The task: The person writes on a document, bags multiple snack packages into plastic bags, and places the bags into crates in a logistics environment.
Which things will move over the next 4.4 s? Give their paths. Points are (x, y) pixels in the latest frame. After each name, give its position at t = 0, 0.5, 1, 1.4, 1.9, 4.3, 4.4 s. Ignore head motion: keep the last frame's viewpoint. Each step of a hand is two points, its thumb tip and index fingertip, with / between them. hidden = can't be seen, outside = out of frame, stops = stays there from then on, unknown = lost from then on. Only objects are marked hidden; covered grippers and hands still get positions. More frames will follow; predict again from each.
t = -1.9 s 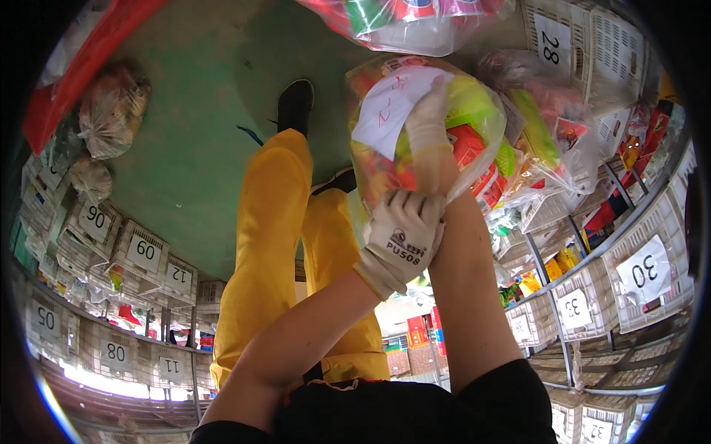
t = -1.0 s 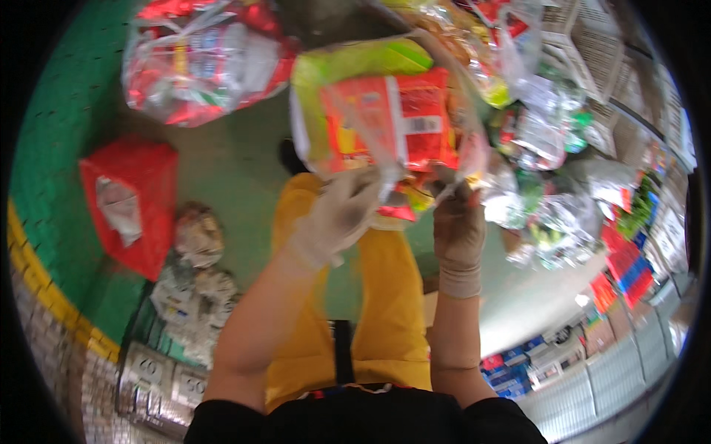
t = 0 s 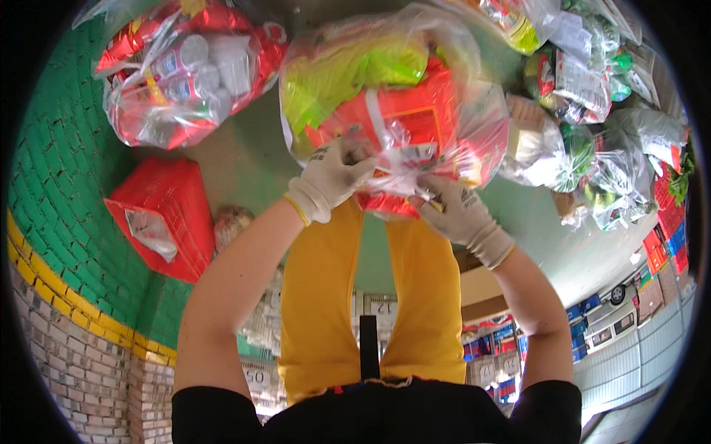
clear bag of green and orange snack packs: (389, 111) (418, 95) (427, 98) (432, 110) (428, 102) (169, 196) (169, 196)
clear bag of red snack packs and bottles: (187, 75) (187, 75) (187, 75) (187, 75) (187, 75) (170, 67) (176, 62)
left hand: (368, 166)/(359, 171) (363, 155)/(367, 170) (389, 209)/(399, 192) (377, 158)/(377, 171) (431, 188)/(431, 197) (109, 94)/(120, 100) (113, 86)/(125, 93)
right hand: (416, 203)/(418, 185) (413, 225)/(410, 208) (410, 202)/(406, 177) (429, 212)/(413, 195) (380, 207)/(384, 174) (139, 111)/(140, 92) (152, 106)/(155, 91)

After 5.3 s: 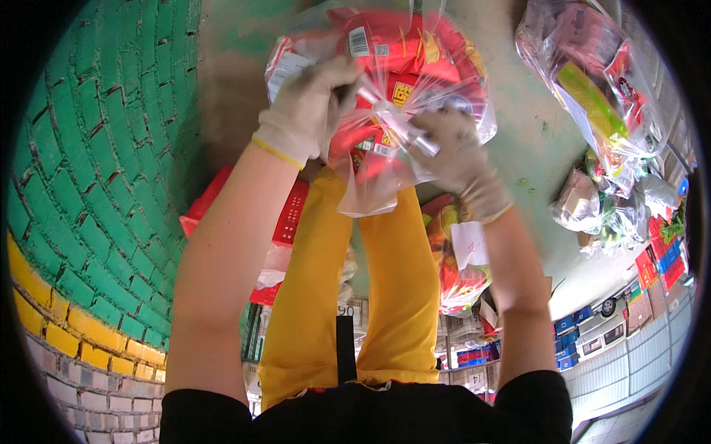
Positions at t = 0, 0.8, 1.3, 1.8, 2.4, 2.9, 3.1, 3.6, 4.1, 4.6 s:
clear bag of green and orange snack packs: (458, 255) (458, 255) (458, 255) (458, 255) (421, 241) (414, 246) (444, 263) (538, 371) (640, 368) (648, 327)
clear bag of red snack packs and bottles: (380, 94) (382, 84) (502, 178) (572, 199) (564, 196) (564, 196) (564, 196) (564, 196) hidden hidden
white paper label with red writing: (469, 243) (469, 243) (469, 243) (469, 243) (464, 230) (443, 217) (468, 234) (564, 317) (633, 262) hidden
left hand: (374, 81)/(376, 75) (403, 202)/(397, 205) (548, 318)/(548, 318) (575, 273)/(572, 270) (534, 209)/(531, 189) (480, 158)/(457, 136) (440, 139)/(414, 124) (149, 185)/(175, 138) (196, 289)/(199, 273) (284, 337)/(286, 325)
right hand: (408, 148)/(403, 127) (374, 154)/(381, 140) (512, 244)/(510, 238) (568, 237)/(565, 228) (420, 294)/(425, 295) (395, 279)/(399, 274) (438, 296)/(426, 295) (531, 393)/(520, 400) (608, 340)/(603, 342) (628, 267)/(625, 270)

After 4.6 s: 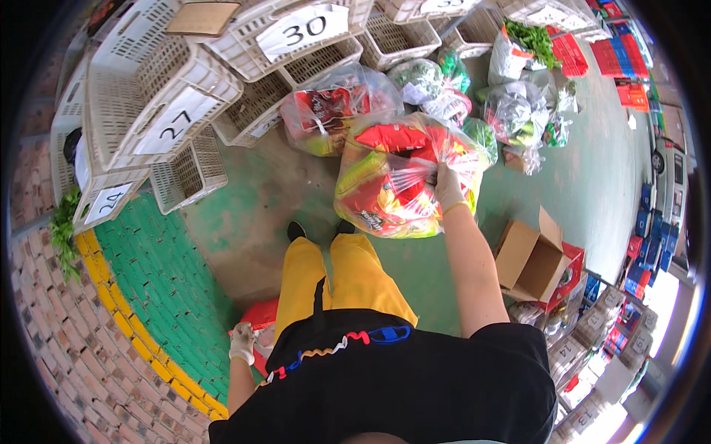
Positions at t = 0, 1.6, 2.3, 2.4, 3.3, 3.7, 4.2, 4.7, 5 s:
clear bag of green and orange snack packs: (409, 175) (239, 171) (239, 171) (239, 171) (239, 171) (239, 171) hidden hidden hidden
large clear plastic bag: hidden hidden hidden hidden (106, 116) (104, 121) (118, 179) (132, 270) (128, 277)
left hand: (246, 326)/(248, 323) (134, 183)/(137, 155) (114, 199)/(109, 184) (125, 229)/(123, 217) (81, 198)/(101, 167) (101, 225)/(112, 209) (93, 257)/(98, 247) (118, 333)/(117, 332) (116, 309)/(112, 304)
right hand: (439, 161)/(434, 166) (246, 130)/(247, 129) unknown

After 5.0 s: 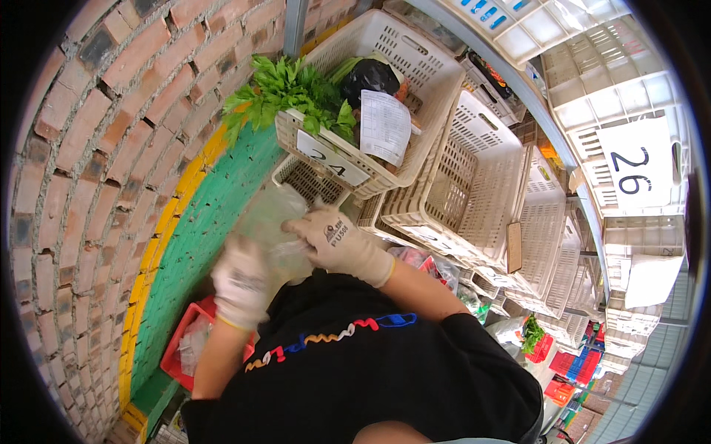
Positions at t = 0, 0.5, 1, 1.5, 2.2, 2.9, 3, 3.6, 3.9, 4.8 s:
large clear plastic bag: (272, 233) (250, 250) (236, 231) (262, 210) (291, 188) (242, 279) (247, 277) (261, 280) (305, 230) (275, 270)
printed order sheets: (384, 127) (389, 129) (361, 125) (323, 153) (255, 214) (208, 386) (220, 398) (191, 365) (278, 283) (276, 394)
yellow mesh bag of walnuts: hidden hidden hidden (392, 131) (368, 141) (391, 133) (353, 166) (282, 246) (314, 222) (279, 253)
yellow fruit in foam net: hidden hidden hidden hidden hidden hidden hidden (388, 130) (380, 142) (391, 117)
left hand: (253, 255)/(251, 243) (222, 304)/(185, 278) (289, 168)/(305, 149) (291, 180)/(298, 172) (252, 232)/(248, 217) (217, 357)/(238, 361) (220, 379)/(242, 382) (184, 348)/(179, 314) (284, 273)/(279, 263) (253, 346)/(262, 335)
right hand: (305, 253)/(292, 227) (399, 120)/(413, 119) (408, 112)/(390, 117) (504, 151)/(494, 140) (368, 146)/(374, 126) (439, 88)/(425, 77) (422, 99)/(402, 88) (306, 259)/(296, 252) (386, 134)/(377, 117) (434, 109)/(421, 105)

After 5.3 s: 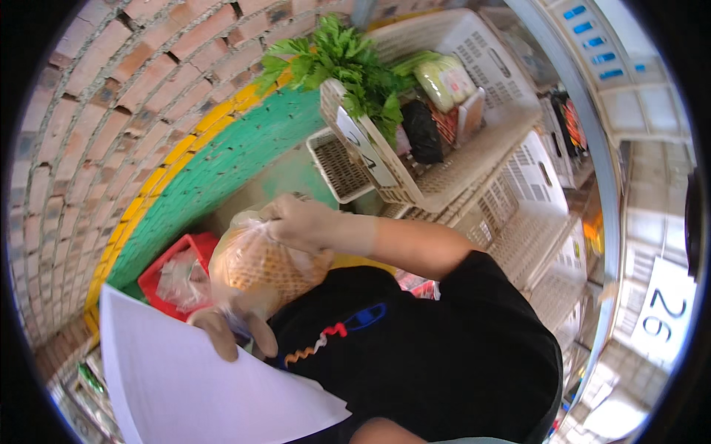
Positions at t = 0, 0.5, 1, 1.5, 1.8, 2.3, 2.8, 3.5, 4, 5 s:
large clear plastic bag: (239, 239) (272, 228) (308, 222) (299, 213) (316, 226) (326, 233) (321, 230) (300, 217) (306, 219) (318, 219)
printed order sheets: (194, 388) (301, 292) (301, 265) (262, 242) (294, 248) (296, 238) (292, 235) (263, 212) (280, 230) (291, 224)
yellow mesh bag of walnuts: (295, 227) (311, 223) (319, 222) (319, 222) (319, 222) (319, 222) (319, 222) (319, 222) hidden hidden
yellow fruit in foam net: (267, 261) (275, 239) (301, 226) (290, 213) (288, 207) (288, 207) (288, 207) (288, 207) (288, 207) hidden
clear plastic food box: (470, 115) hidden hidden hidden hidden (461, 118) (519, 137) (289, 220) (307, 213) (311, 214)
left hand: (186, 342)/(207, 332) (296, 286)/(306, 286) (296, 264)/(301, 265) (271, 234)/(279, 233) (278, 242)/(283, 243) (286, 237)/(287, 237) (267, 249)/(268, 238) (256, 221)/(263, 216) (269, 222)/(277, 223) (278, 225)/(284, 226)
right hand: (271, 226)/(270, 231) (296, 257)/(297, 261) (301, 245)/(301, 247) (290, 235)/(291, 233) (307, 257)/(309, 256) (471, 129)/(461, 115) (513, 173)/(511, 161) (304, 236)/(304, 223) (317, 227)/(319, 221) (428, 139)/(450, 118)

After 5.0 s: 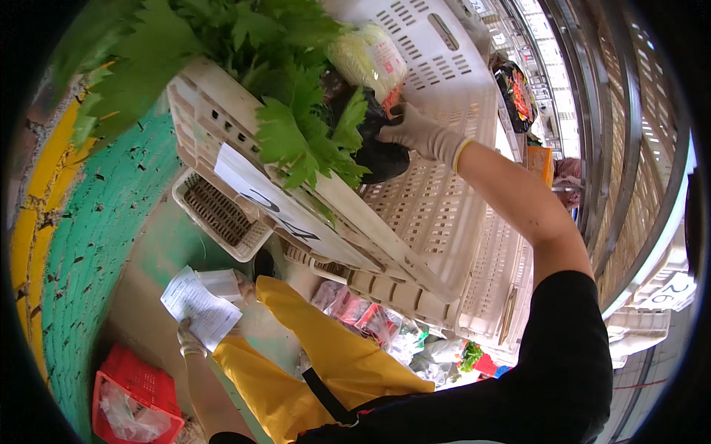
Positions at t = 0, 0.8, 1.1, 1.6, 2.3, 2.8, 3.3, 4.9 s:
large clear plastic bag: (228, 286) (224, 286) (219, 289) (213, 294) (232, 303) (243, 314) (235, 295) (244, 299)
printed order sheets: (200, 307) (196, 310) (189, 303) (191, 317) (203, 320) (206, 322) (209, 320) (206, 296)
black plastic-wrapped package: (372, 139) (513, 125) (357, 381) (236, 310) (242, 313) stops
pink food package: hidden hidden hidden hidden hidden (317, 195) (342, 167) hidden
flat red snack package: (391, 100) (391, 100) (391, 100) (391, 100) (391, 100) (391, 100) (391, 100) (489, 401)
left hand: (187, 317)/(194, 311) (181, 319)/(187, 314) (177, 317)/(181, 311) (165, 309)/(173, 302) (189, 320)/(191, 321) (193, 323)/(197, 327) (189, 323)/(193, 323) (187, 317)/(190, 311)
right hand: (368, 147)/(386, 107) (538, 148)/(524, 123) (391, 360)/(373, 319) (248, 314)/(246, 298) (440, 412)/(398, 417) (304, 185)/(301, 162) (357, 143)/(346, 110) (526, 329)/(523, 308)

